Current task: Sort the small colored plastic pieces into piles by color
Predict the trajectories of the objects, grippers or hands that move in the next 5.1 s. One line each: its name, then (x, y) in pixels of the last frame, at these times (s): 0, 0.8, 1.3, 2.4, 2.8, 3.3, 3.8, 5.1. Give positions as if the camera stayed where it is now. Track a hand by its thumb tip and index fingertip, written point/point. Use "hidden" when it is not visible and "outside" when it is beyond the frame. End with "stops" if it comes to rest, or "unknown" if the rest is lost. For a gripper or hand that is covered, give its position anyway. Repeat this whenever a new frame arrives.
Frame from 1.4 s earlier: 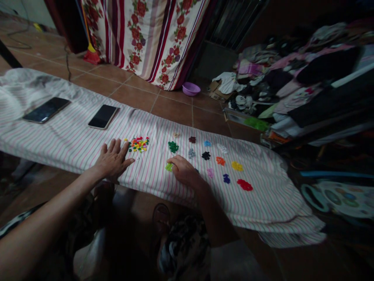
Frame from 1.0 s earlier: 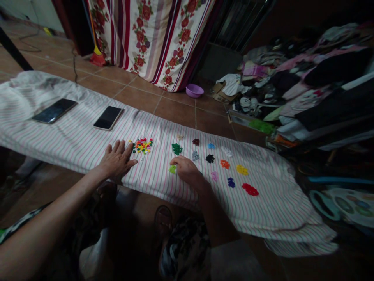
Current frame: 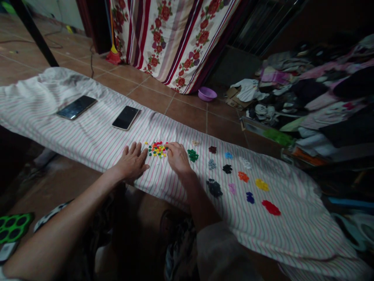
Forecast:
beige plastic piece: hidden hidden (158, 143) (186, 143) (200, 145) (195, 144) hidden hidden
right hand: (170, 150)/(163, 147) (160, 144)/(156, 146) (160, 144)/(157, 144) (189, 147)/(184, 144) (201, 146)/(200, 143) (200, 147)/(199, 141) (194, 144)/(191, 140) (164, 149)/(161, 148)

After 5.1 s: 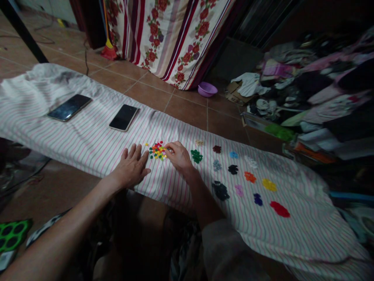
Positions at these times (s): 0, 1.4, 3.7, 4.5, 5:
beige plastic piece: (165, 148) (202, 145) hidden hidden hidden
right hand: (167, 151)/(163, 150) (207, 148)/(203, 147) (247, 161)/(245, 155) (157, 167)/(159, 164) (160, 170)/(158, 171)

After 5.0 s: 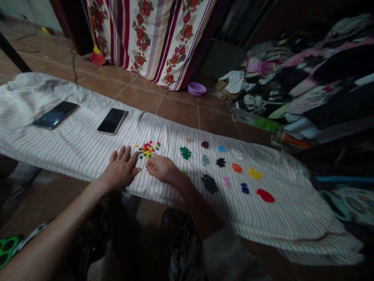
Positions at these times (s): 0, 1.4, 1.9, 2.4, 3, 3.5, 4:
white plastic piece: (148, 161) (242, 148) (245, 161) hidden hidden hidden hidden
right hand: (149, 169)/(148, 169) (239, 149)/(245, 148) (247, 160)/(255, 162) (247, 160)/(255, 156) (249, 161)/(256, 160) (241, 158)/(239, 163) (247, 156)/(242, 157)

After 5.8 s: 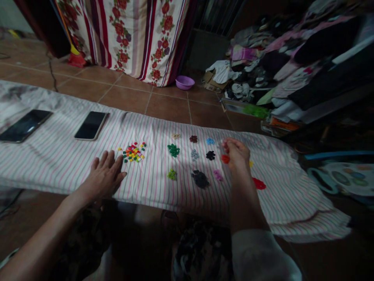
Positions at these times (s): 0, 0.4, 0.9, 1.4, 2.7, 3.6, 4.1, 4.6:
red plastic piece: hidden hidden hidden (137, 150) (198, 141) (263, 189) (262, 188) hidden
left hand: (121, 173)/(120, 158) (123, 172)/(120, 157) (122, 173)/(121, 157) (121, 174)/(122, 158) (118, 167)/(119, 166) unknown
right hand: (225, 142)/(225, 140) (181, 138)/(179, 135) (144, 150)/(139, 149) (139, 153)/(138, 153) (200, 145)/(199, 142) (268, 195)/(262, 188) (268, 194)/(260, 186) (262, 188)/(255, 180)

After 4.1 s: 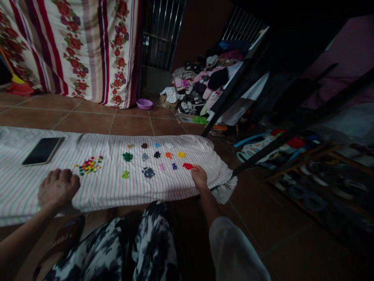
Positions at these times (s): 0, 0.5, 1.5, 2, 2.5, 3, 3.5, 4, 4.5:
right hand: (194, 170)/(191, 166) (188, 166)/(185, 163) (172, 157)/(170, 153) unknown

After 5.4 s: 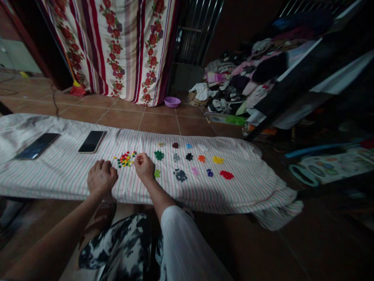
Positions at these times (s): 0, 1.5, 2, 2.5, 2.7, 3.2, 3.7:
pink plastic piece: (137, 157) (197, 173) hidden hidden hidden hidden hidden
left hand: (112, 167)/(111, 163) (128, 181)/(112, 166) unknown
right hand: (137, 160)/(137, 158) (202, 177)/(197, 173) (200, 176)/(198, 170) (202, 176)/(200, 170) (196, 170)/(195, 164) (144, 164)/(140, 160) (137, 168)/(130, 163)

